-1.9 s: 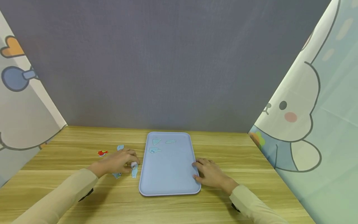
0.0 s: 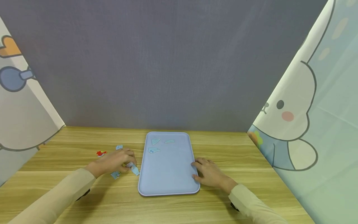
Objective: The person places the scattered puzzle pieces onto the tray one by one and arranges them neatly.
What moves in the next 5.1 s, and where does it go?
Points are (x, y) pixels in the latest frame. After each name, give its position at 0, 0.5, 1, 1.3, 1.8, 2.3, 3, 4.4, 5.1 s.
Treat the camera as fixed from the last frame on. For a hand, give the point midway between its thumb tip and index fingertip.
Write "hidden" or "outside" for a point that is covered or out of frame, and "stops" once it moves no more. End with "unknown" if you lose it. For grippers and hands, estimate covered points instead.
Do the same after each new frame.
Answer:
long blue and white puzzle piece: (133, 168) (133, 168) (133, 164) (136, 163) (144, 161) (154, 160) (163, 152) (174, 146) (174, 147)
left hand: (129, 173) (129, 172) (128, 167) (130, 166) (139, 164) (147, 163) (156, 155) (170, 149) (170, 150)

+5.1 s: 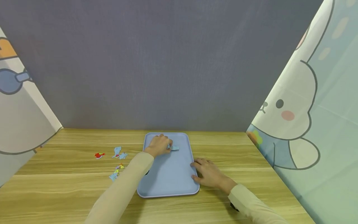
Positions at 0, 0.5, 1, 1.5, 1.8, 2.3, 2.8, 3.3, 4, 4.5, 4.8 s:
left hand: (169, 151) (170, 151) (168, 151) (162, 152) (158, 154) (150, 158) (141, 161) (132, 165) (120, 170) (115, 175) (114, 177)

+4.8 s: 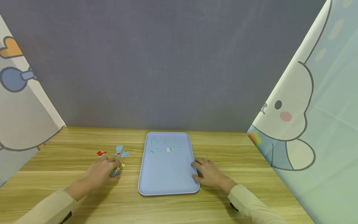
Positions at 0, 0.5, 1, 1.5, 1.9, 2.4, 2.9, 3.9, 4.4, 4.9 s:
blue and yellow puzzle piece: (118, 170) (118, 170) (118, 170) (118, 170) (118, 171) (119, 170) (127, 166) (146, 162) (154, 159) (155, 159)
left hand: (116, 175) (115, 176) (115, 176) (114, 175) (114, 175) (115, 174) (122, 170) (142, 166) (150, 163) (151, 164)

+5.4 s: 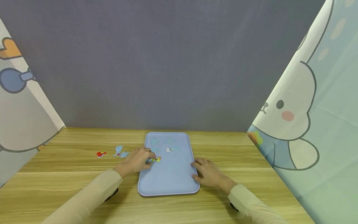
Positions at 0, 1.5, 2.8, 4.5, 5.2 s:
left hand: (150, 165) (133, 158) (122, 159) (123, 157) (126, 157)

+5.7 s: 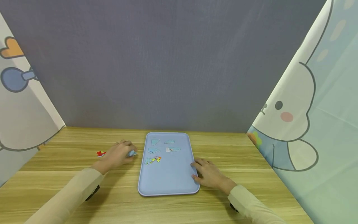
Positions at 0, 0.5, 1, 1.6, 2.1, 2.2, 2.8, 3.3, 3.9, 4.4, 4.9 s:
small light blue puzzle piece: (133, 153) (142, 155) (151, 158) (161, 159) (167, 157) (168, 156) (172, 158) stops
left hand: (131, 158) (141, 159) (152, 162) (163, 163) (168, 161) (169, 161) (173, 163) (173, 163) (173, 163) (167, 162) (158, 162)

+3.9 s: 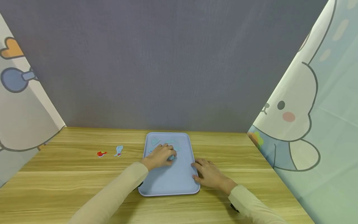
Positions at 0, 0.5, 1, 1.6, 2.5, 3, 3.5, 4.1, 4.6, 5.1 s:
left hand: (173, 163) (167, 162) (158, 163) (144, 159) (124, 154) (118, 155) stops

